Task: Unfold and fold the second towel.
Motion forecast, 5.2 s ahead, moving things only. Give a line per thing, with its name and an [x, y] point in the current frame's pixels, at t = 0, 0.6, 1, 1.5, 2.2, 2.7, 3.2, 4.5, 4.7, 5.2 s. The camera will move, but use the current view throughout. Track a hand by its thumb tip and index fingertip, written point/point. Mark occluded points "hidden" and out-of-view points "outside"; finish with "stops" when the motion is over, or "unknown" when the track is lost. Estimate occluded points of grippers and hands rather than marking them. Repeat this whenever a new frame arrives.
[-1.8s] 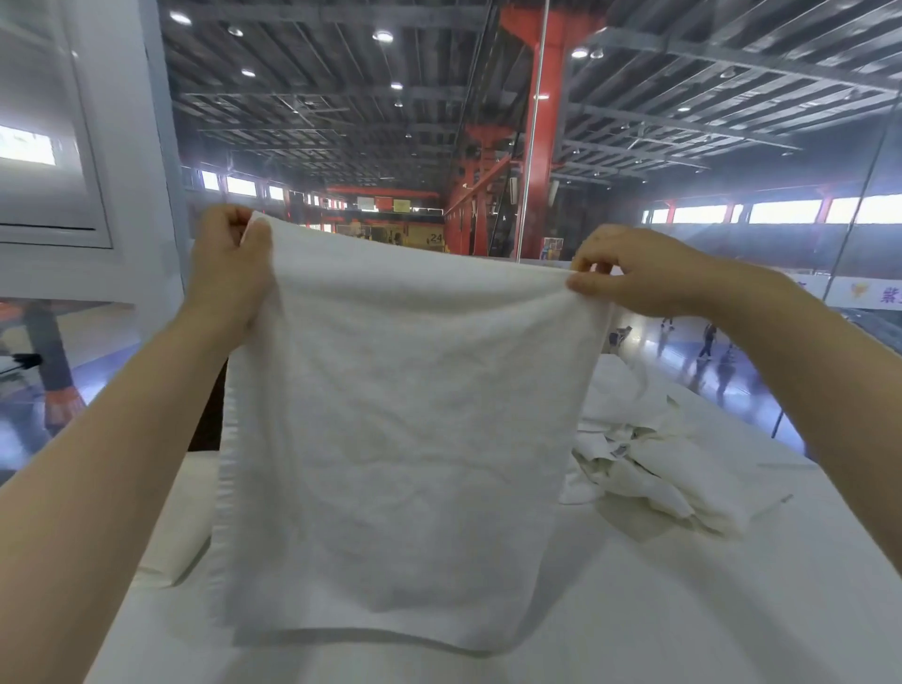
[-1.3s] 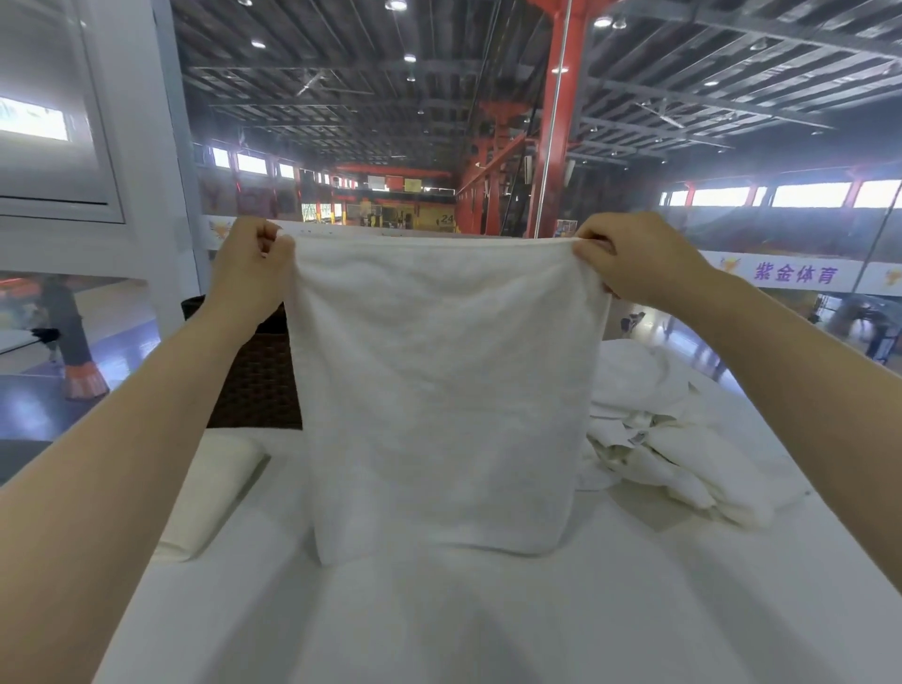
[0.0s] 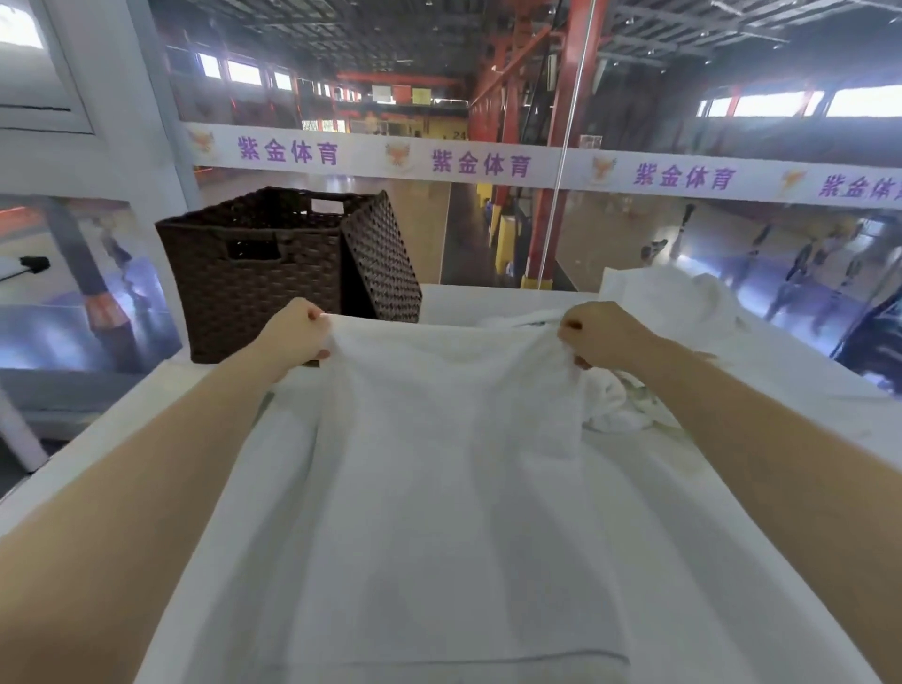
large white towel: [451, 487] [446, 510] [453, 546] [457, 568] [461, 575] [449, 559] [454, 561] [349, 571] [334, 577] [336, 565]
left hand: [321, 318]/[326, 330] [299, 413]/[299, 422] [278, 546]/[288, 536] [279, 634]/[289, 610] [306, 649]/[289, 646] [587, 649]/[577, 594] [634, 670]/[633, 630] [280, 612]/[275, 610] [266, 636]/[258, 634] [307, 581]/[276, 539]
right hand: [569, 326]/[578, 350] [574, 420]/[574, 430] [605, 539]/[602, 547] [598, 660]/[604, 636] [603, 646]/[602, 619] [586, 477]/[581, 459] [576, 487]/[576, 478] [307, 445]/[307, 431] [284, 473]/[297, 458] [363, 501]/[359, 468]

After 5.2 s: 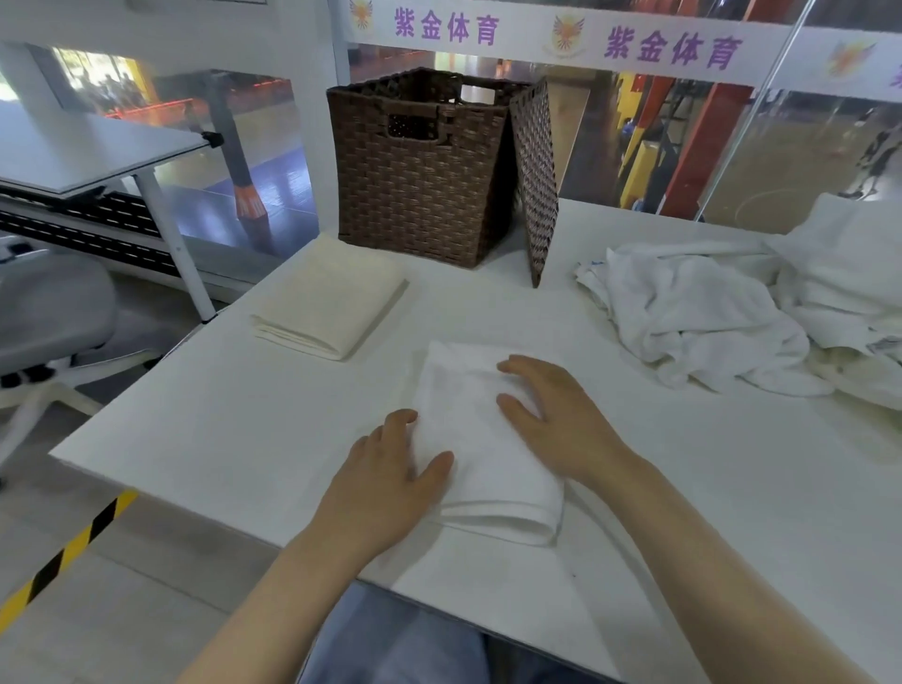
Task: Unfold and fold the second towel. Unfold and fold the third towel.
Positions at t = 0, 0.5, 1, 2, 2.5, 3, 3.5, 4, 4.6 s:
large white towel: [486, 440] [493, 439] [504, 430] [412, 329] [340, 278] stops
white towel with dark label: [698, 322] [698, 322] [698, 322] [698, 322] [698, 322] [698, 322] [698, 322] [691, 319] [669, 387]
left hand: [448, 448]/[419, 406] [461, 434]/[427, 388] [482, 451]/[447, 379] [360, 324]/[361, 289] [288, 279]/[283, 230] [325, 272]/[329, 262] [461, 295]/[448, 264] [594, 421]/[593, 393] [575, 374]/[574, 354]
right hand: [503, 393]/[500, 362] [508, 431]/[516, 393] [514, 449]/[555, 395] [436, 327]/[459, 278] [343, 283]/[376, 257] [361, 302]/[376, 274] [564, 345]/[558, 317] [670, 391]/[678, 383] [683, 461]/[683, 469]

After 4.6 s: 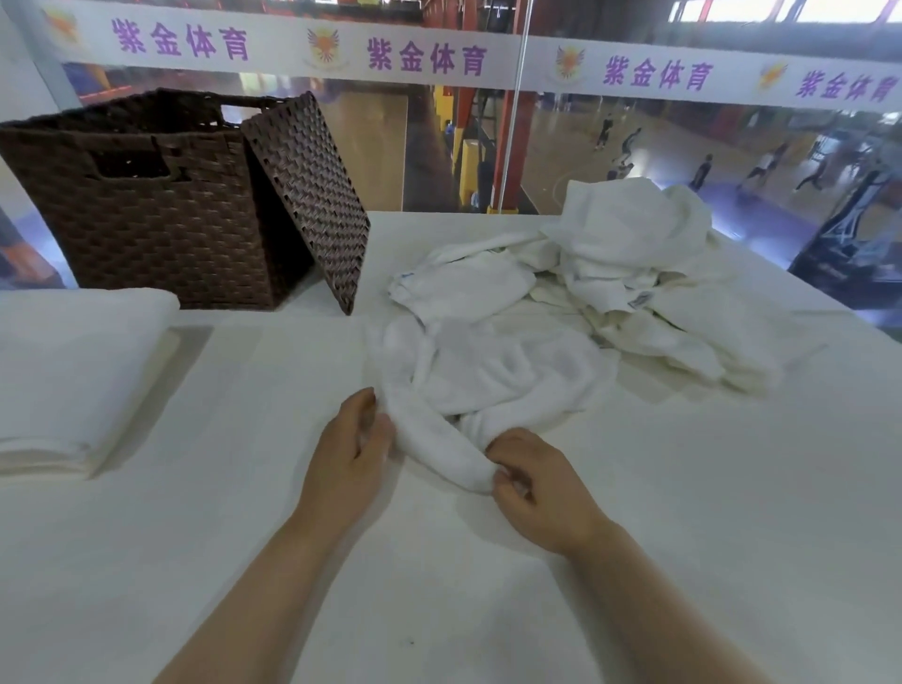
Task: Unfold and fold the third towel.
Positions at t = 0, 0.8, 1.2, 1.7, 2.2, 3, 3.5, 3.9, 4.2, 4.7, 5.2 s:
white towel with dark label: [486, 392] [468, 425] [439, 432] [468, 429] [469, 431] [475, 438] [461, 446] [466, 443] [468, 444] [485, 452] [475, 451]
left hand: [383, 414]/[381, 389] [366, 409]/[370, 397] [278, 413]/[255, 343] [506, 475]/[498, 429] [495, 472]/[485, 475] [452, 480]/[480, 445] [440, 447]/[464, 422] [449, 450]/[469, 418] [435, 459]/[466, 429] [478, 451]/[478, 444] [452, 439]/[462, 435]
right hand: [501, 472]/[505, 478] [499, 484]/[507, 450] [517, 508]/[491, 456] [544, 492]/[524, 455] [563, 490]/[565, 507] [597, 417]/[601, 417] [539, 403]/[492, 371] [572, 424]/[566, 431] [545, 425]/[548, 433] [629, 476]/[616, 389] [503, 472]/[517, 438]

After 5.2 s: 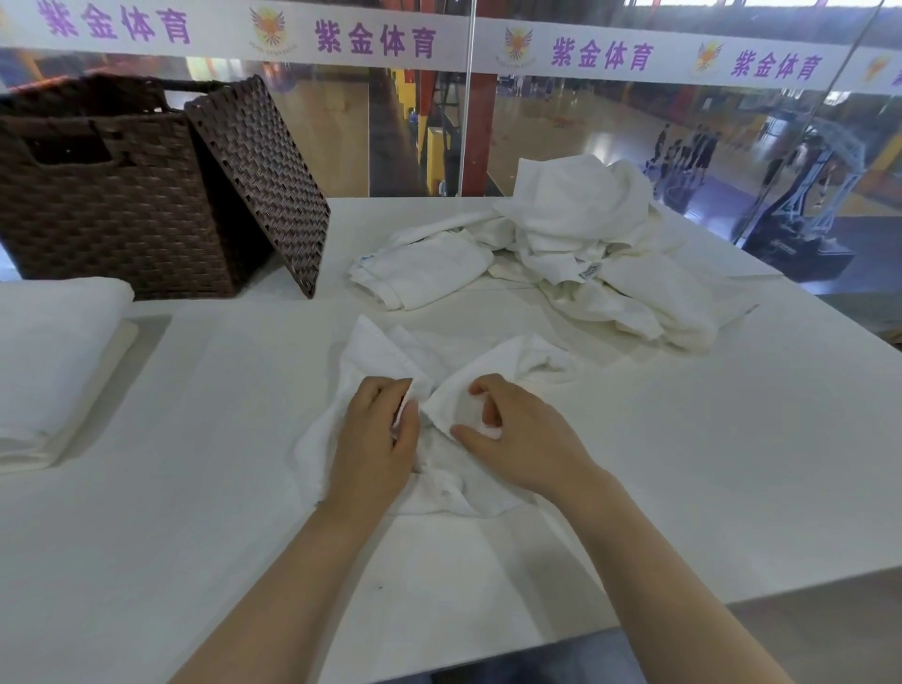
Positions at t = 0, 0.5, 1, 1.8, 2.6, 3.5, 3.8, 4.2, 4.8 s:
white towel with dark label: [437, 416] [432, 413] [427, 411] [432, 411] [449, 420] [491, 357] [530, 334] [520, 327] [424, 231]
left hand: [408, 399]/[418, 395] [413, 400]/[419, 393] [418, 398]/[424, 390] [429, 404]/[435, 390] [405, 410]/[422, 368] [395, 456]/[398, 460] [380, 390]/[396, 392] [345, 344]/[338, 354] [218, 71]/[183, 89]
right hand: [455, 424]/[470, 395] [464, 418]/[461, 420] [434, 421]/[433, 428] [452, 411]/[438, 417] [461, 329]/[474, 327] [585, 219]/[598, 227] [625, 185]/[631, 196] [635, 153]/[637, 162] [662, 20]/[661, 32]

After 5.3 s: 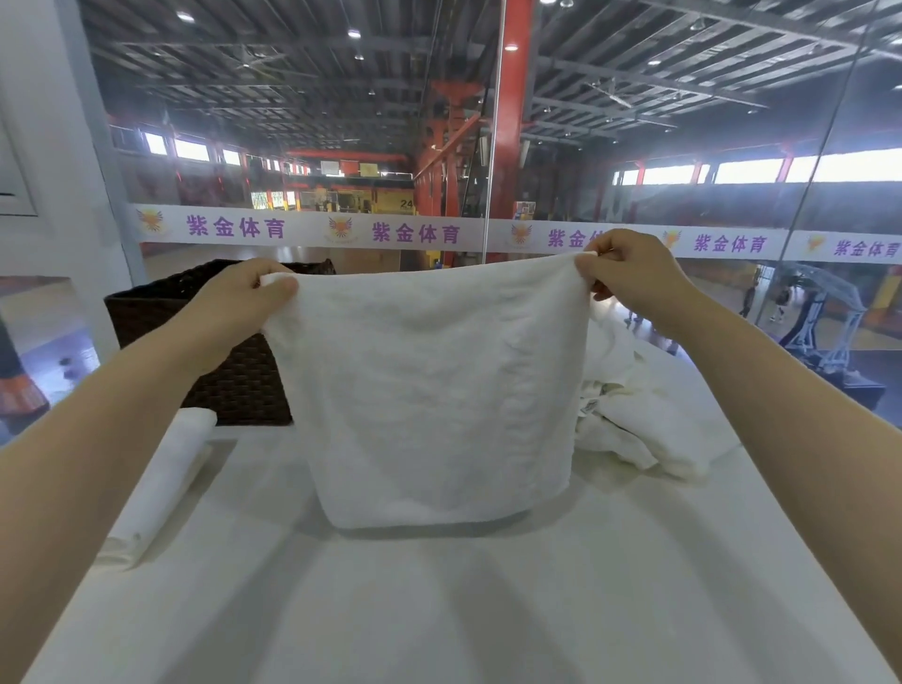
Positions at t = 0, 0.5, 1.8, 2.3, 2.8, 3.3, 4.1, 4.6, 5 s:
white towel with dark label: [437, 395] [398, 416] [419, 529] [414, 554] [416, 561] [422, 561] [408, 562] [411, 561] [384, 546]
left hand: [296, 278]/[303, 283] [257, 278]/[260, 283] [302, 483]/[308, 483] [285, 602]/[289, 600] [299, 558]/[303, 571] [350, 552]/[340, 503] [553, 609]/[536, 580] [516, 609]/[550, 576] [451, 530]/[448, 513]
right hand: [581, 256]/[581, 260] [568, 299]/[567, 313] [533, 460]/[535, 459] [553, 588]/[552, 582] [540, 549]/[549, 555] [500, 541]/[507, 505] [517, 515]/[523, 494] [525, 489]/[522, 485] [460, 432]/[456, 425]

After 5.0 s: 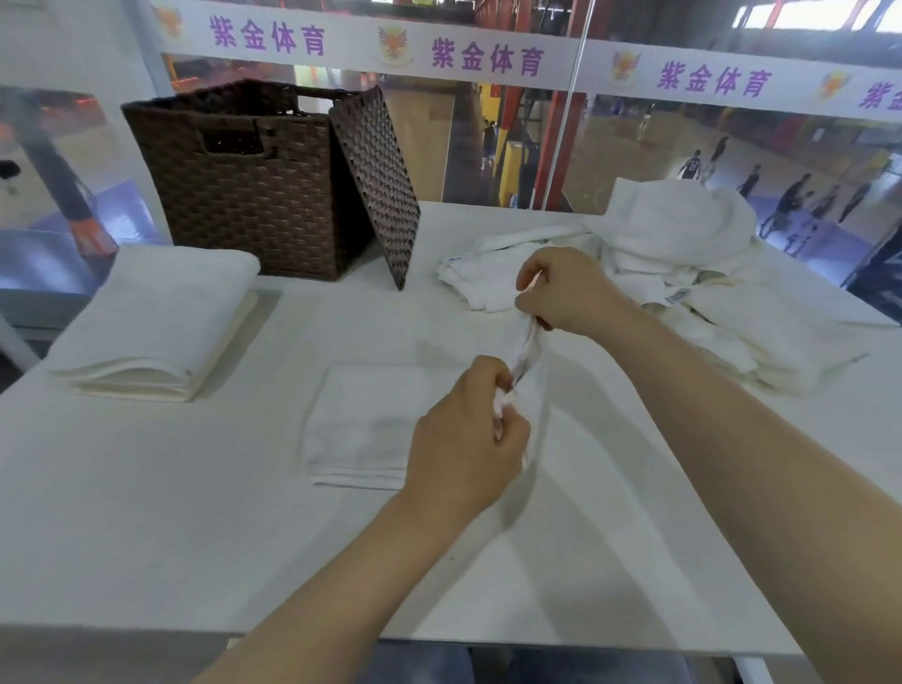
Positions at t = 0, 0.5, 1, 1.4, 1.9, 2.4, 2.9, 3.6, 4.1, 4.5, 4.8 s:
white towel with dark label: [430, 412] [378, 425] [371, 427] [377, 426] [378, 428] [307, 356] [291, 344] stops
white towel with blue label: [486, 278] [486, 278] [486, 278] [486, 278] [486, 278] [486, 278] [486, 278] [499, 266] [475, 333] [504, 406] [498, 413]
left hand: [510, 406]/[510, 388] [305, 438]/[295, 428] [321, 416]/[329, 379] [356, 424]/[342, 378] [343, 431]/[318, 384] [281, 383]/[283, 362] [313, 377]/[308, 349] [415, 417]/[416, 383] [400, 400]/[387, 359] [453, 414]/[432, 406] [476, 436]/[430, 388]
right hand: [525, 300]/[522, 291] [333, 329]/[324, 316] [376, 357]/[356, 348] [372, 413]/[374, 377] [391, 454]/[423, 382] [306, 376]/[345, 326] [446, 339]/[452, 306] [480, 298]/[487, 292] [506, 387]/[503, 383] [538, 487]/[536, 472] [538, 356]/[524, 348]

